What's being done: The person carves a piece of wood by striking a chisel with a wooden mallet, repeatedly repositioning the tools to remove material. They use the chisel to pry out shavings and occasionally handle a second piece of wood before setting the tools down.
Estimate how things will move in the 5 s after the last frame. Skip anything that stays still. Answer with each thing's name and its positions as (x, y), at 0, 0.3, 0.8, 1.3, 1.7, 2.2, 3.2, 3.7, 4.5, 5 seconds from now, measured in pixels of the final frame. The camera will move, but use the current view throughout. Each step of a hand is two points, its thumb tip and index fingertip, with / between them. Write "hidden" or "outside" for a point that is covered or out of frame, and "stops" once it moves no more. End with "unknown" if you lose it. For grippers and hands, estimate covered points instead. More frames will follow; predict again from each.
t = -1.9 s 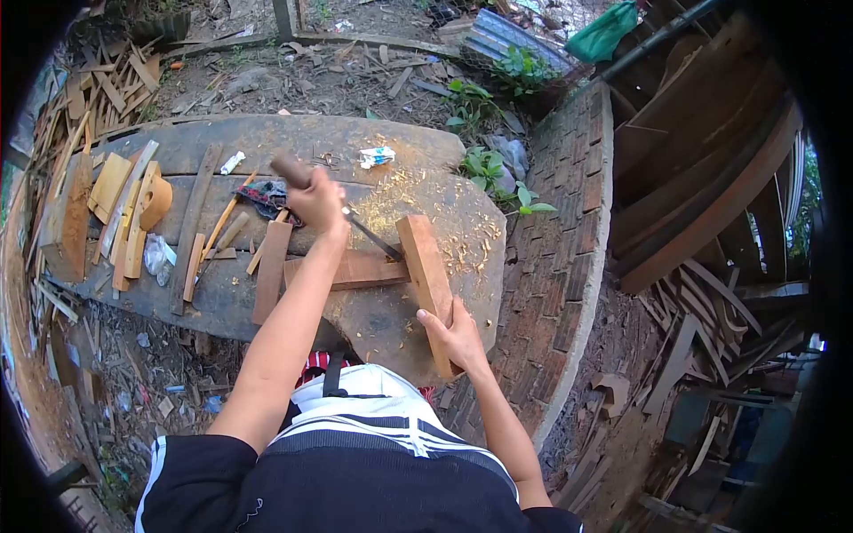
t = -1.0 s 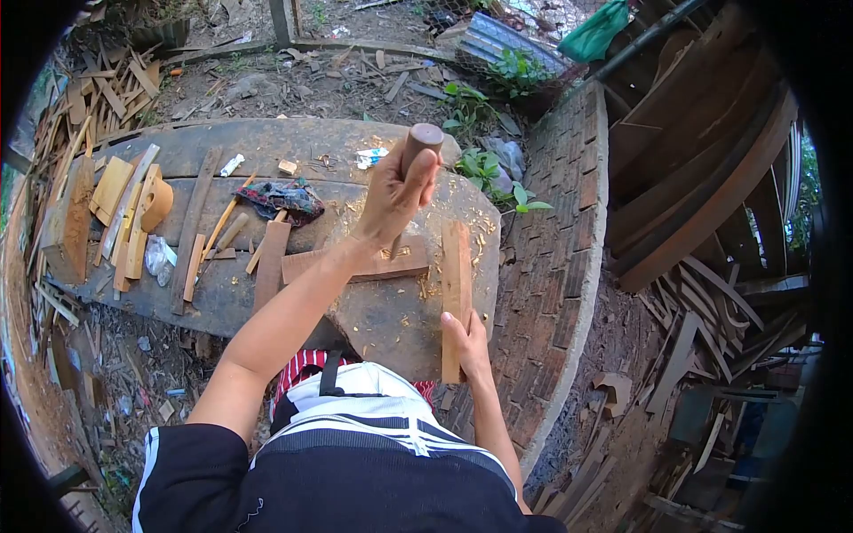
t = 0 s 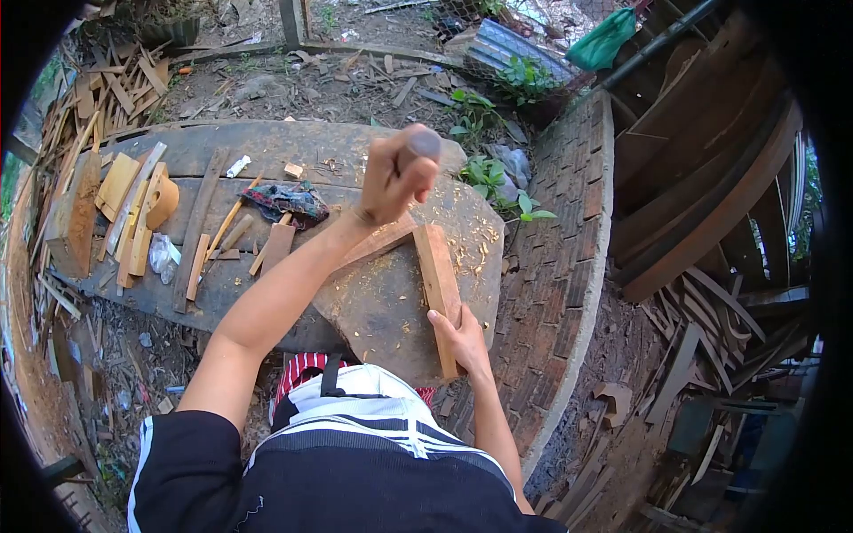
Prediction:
chisel with dark brown handle: (403, 180) (430, 203) (398, 171) (368, 164) (386, 163) (390, 164) (445, 232) (445, 236) (428, 252) (431, 279)
long wooden block mallet: (440, 296) (440, 295) (439, 294) (440, 293) (440, 293) (439, 292) (508, 290) (613, 333) (523, 277) (438, 306)
reddish wood piece with mortise: (360, 248) (365, 248) (360, 250) (361, 249) (361, 249) (361, 249) (345, 250) (339, 246) (334, 244) (342, 260)
left hand: (426, 151)/(426, 166) (490, 222)/(469, 195) (445, 134)/(431, 140) (388, 105)/(381, 131) (419, 120)/(404, 139) (426, 127)/(409, 140) (496, 241)/(490, 224) (483, 248)/(485, 231) (471, 269)/(467, 257) (480, 294)/(468, 286)
right hand: (432, 313)/(455, 306) (433, 311)/(453, 308) (433, 313)/(451, 310) (433, 313)/(452, 310) (432, 311)/(453, 307) (433, 311)/(454, 308) (496, 307)/(503, 301) (541, 354)/(570, 321) (507, 302)/(512, 288) (430, 329)/(451, 324)

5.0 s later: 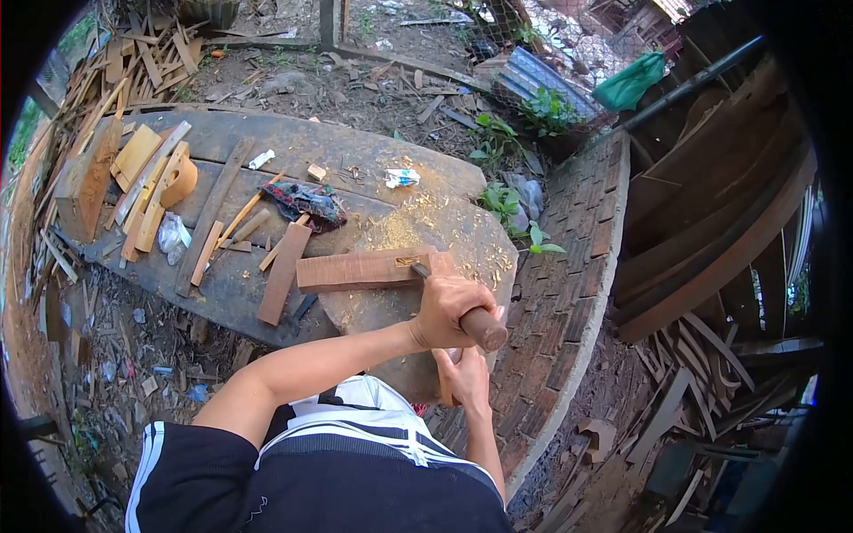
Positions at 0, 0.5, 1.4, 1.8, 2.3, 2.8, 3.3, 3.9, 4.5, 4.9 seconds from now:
chisel with dark brown handle: (452, 301) (353, 209) (419, 244) (434, 251) (468, 283) (460, 277) (442, 294) (378, 209) (454, 253) (471, 280)
long wooden block mallet: (448, 326) (446, 320) (446, 322) (515, 308) (626, 401) (523, 340) (440, 312) stops
left hand: (496, 321)/(487, 312) (364, 159)/(360, 174) (451, 218)/(441, 226) (481, 250)/(474, 229) (509, 295)/(503, 282) (495, 301)/(496, 290) (483, 308)/(475, 300) (394, 163)/(387, 179) (507, 255)/(493, 235) (518, 303)/(518, 281)
right hand: (438, 348)/(458, 345) (436, 345)/(475, 331) (438, 343)/(464, 332) (490, 335)/(508, 324) (538, 413)/(572, 371) (491, 379)/(524, 348) (429, 335)/(459, 316) (429, 331)/(461, 319) (428, 331)/(456, 321) (427, 333)/(451, 323)

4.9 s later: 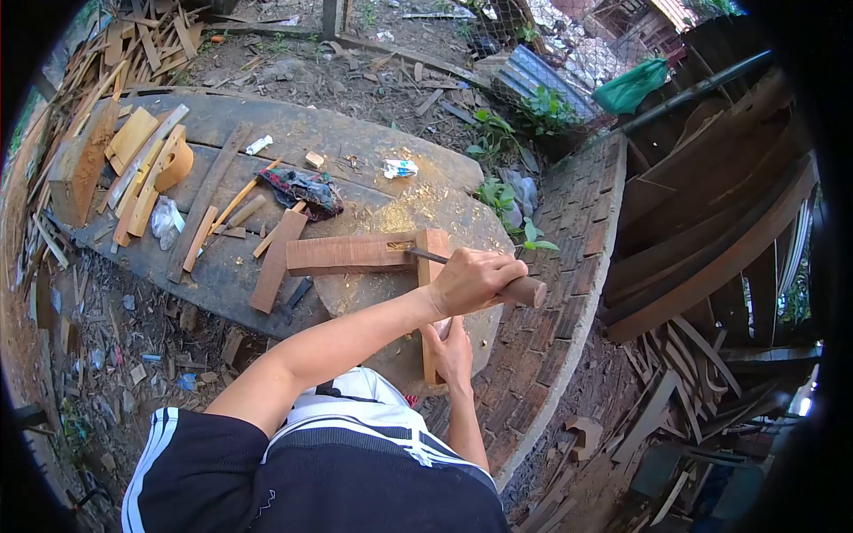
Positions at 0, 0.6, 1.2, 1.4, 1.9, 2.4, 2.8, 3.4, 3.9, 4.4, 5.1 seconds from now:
chisel with dark brown handle: (472, 272) (470, 270) (467, 263) (472, 266) (468, 260) (453, 249) (434, 247) (470, 292) (457, 267) (462, 268) (453, 252)
long wooden block mallet: (435, 305) (434, 306) (473, 305) (635, 368) (556, 301) (536, 299) (439, 302) (435, 286) (433, 295) (434, 296) (589, 313)
left hand: (517, 297)/(519, 274) (512, 292)/(515, 268) (509, 276)/(514, 261) (507, 280)/(516, 265) (503, 268)/(507, 255) (487, 263)/(490, 245) (474, 250)/(467, 236) (513, 329)/(511, 312) (487, 289)/(501, 274) (501, 286)/(503, 273) (486, 268)/(492, 256)
right hand: (424, 324)/(447, 315) (422, 324)/(449, 309) (461, 320)/(471, 313) (582, 375)/(587, 343) (515, 351)/(550, 329) (509, 339)/(528, 313) (427, 312)/(448, 304) (428, 318)/(440, 307) (423, 315)/(443, 301) (424, 315)/(443, 306) (514, 342)/(544, 316)

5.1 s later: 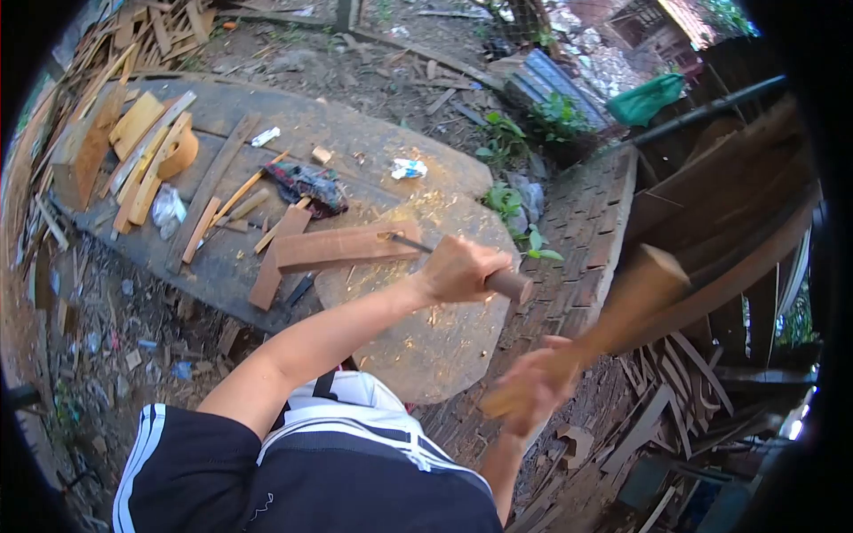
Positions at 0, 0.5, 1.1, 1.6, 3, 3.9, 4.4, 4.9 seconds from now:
chisel with dark brown handle: (460, 264) (452, 252) (372, 207) (419, 210) (482, 256) (466, 251) (360, 201) (380, 178)
long wooden block mallet: (593, 336) (523, 292) (432, 289) (457, 302) (639, 379) (564, 318) (433, 276) (446, 281)
reddish wood piece with mortise: (348, 247) (348, 247) (357, 269) (373, 264) (364, 253) (364, 253) (352, 250) (362, 250)
left hand: (493, 281)/(499, 270) (486, 271)/(492, 253) (395, 165)/(394, 178) (450, 177)/(438, 189) (525, 267)/(524, 250) (503, 271)/(501, 253) (374, 163)/(366, 169) (403, 129)/(398, 157)
right hand: (516, 361)/(547, 334) (507, 354)/(534, 321) (421, 307)/(435, 300) (455, 315)/(447, 316) (639, 422)/(649, 380) (513, 354)/(533, 325) (421, 300)/(454, 293) (434, 299)/(443, 293)

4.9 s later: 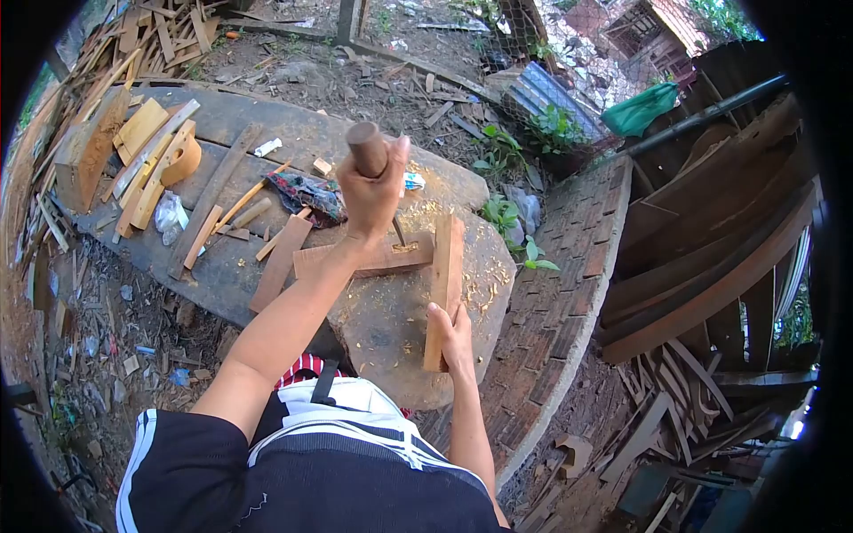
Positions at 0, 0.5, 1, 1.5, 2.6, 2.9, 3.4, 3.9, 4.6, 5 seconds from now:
chisel with dark brown handle: (382, 188) (422, 194) (404, 194) (313, 169) (329, 251) stops
long wooden block mallet: (444, 289) (436, 296) (441, 308) (446, 331) (445, 332) (444, 333) (440, 332) (469, 352) (524, 342) (620, 348)
reddish wood piece with mortise: (364, 257) (362, 261) (360, 266) (363, 273) (363, 273) (363, 273) (363, 273) (380, 275) (392, 277) (392, 277)
chisel with pale olive handle: (239, 220) (239, 220) (239, 220) hidden hidden (238, 223) (317, 109) (512, 259) (525, 271) (518, 280)
left hand: (404, 142)/(399, 168) (461, 168)/(444, 165) (433, 151)/(418, 165) (344, 145)/(329, 128) (253, 229)/(251, 207) (266, 223)/(265, 208) (342, 96)/(342, 89) (519, 234)/(496, 235) (530, 265)/(516, 260) (530, 294)/(526, 284)
right hand: (432, 307)/(441, 301) (422, 315)/(450, 305) (428, 333)/(464, 319) (433, 356)/(469, 343) unknown

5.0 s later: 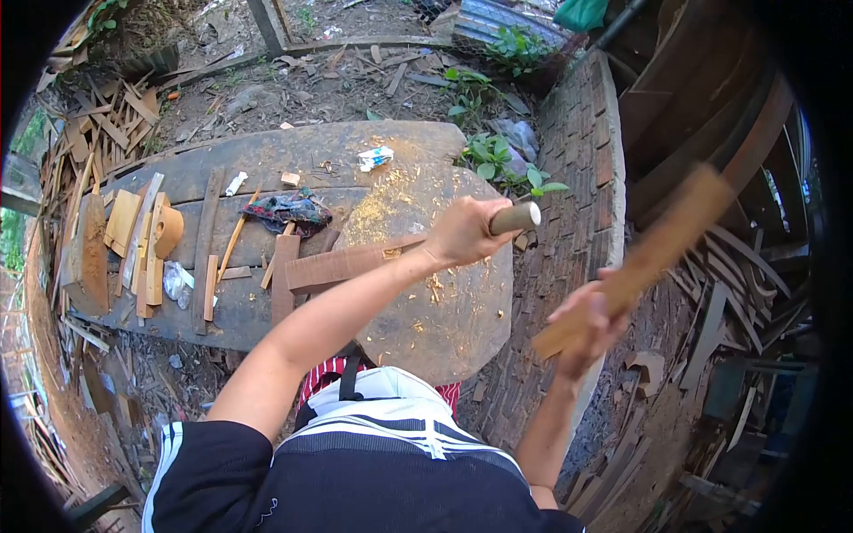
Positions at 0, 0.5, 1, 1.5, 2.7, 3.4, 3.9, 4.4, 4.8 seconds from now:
long wooden block mallet: (637, 266) (529, 270) (556, 271) (459, 302) (454, 302) (510, 277) (683, 312) (562, 282) (613, 292)
reddish wood piece with mortise: (356, 264) (345, 266) (336, 267) (350, 274) (353, 273) (365, 273) (354, 270) (344, 267) (344, 267)
chisel with pale olive handle: (467, 231) (461, 248) (452, 250) (454, 299) (412, 206) (436, 226) (472, 252) (473, 249) (470, 260)
left hand: (516, 232)/(509, 222) (505, 249)/(502, 240) (498, 257)/(493, 246) (491, 323)/(488, 308) (456, 189)/(442, 195) (476, 212)/(471, 212) (513, 252)/(508, 248) (519, 252)/(513, 246) (510, 266)/(504, 264)
right hand: (577, 296)/(591, 269) (518, 304)/(543, 275) (537, 295)/(537, 283) (464, 332)/(473, 316) (452, 333)/(476, 306) (496, 313)/(514, 288) (608, 353)/(612, 297) (542, 320)/(563, 291) (575, 333)/(589, 297)

